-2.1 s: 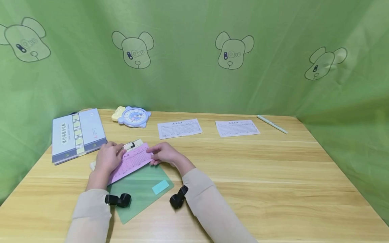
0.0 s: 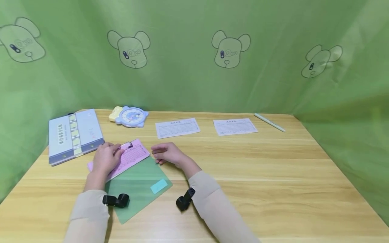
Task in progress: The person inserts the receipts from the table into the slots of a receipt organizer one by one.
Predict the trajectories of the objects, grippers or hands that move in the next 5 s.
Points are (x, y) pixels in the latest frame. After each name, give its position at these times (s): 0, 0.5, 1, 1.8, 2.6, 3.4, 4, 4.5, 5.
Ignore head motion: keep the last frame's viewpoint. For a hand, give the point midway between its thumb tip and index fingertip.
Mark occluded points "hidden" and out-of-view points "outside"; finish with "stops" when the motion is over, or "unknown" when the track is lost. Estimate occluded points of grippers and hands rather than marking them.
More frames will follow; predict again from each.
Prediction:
white paper receipt: (235, 127) (235, 127) (235, 127) (235, 127) (232, 129) (230, 130) (228, 132) (224, 130) (194, 131)
right hand: (163, 151) (186, 142) (218, 127) (255, 120) (256, 126) (256, 132) (256, 132) (252, 132) (226, 132)

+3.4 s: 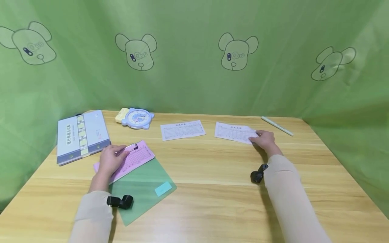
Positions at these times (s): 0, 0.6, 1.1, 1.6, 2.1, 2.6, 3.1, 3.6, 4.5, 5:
white paper receipt: (236, 133) (234, 135) (230, 133) (200, 134) (164, 151) (149, 161) (147, 160) (146, 158) (130, 163) (127, 161)
right hand: (262, 135) (262, 135) (259, 135) (231, 135) (197, 143) (180, 148) (179, 146) (178, 143) (162, 151) (159, 150)

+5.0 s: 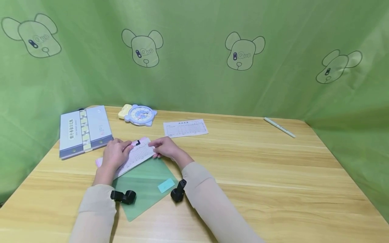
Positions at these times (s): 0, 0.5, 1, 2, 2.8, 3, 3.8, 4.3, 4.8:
white paper receipt: (186, 128) (186, 128) (186, 128) (186, 128) (184, 129) (185, 128) (187, 131) (191, 131) (175, 138)
right hand: (162, 148) (160, 147) (160, 147) (207, 124) (207, 126) (208, 126) (212, 128) (217, 129) (207, 132)

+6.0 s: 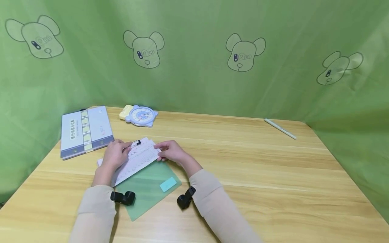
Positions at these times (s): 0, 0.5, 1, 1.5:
white paper receipt: (136, 163) (131, 160) stops

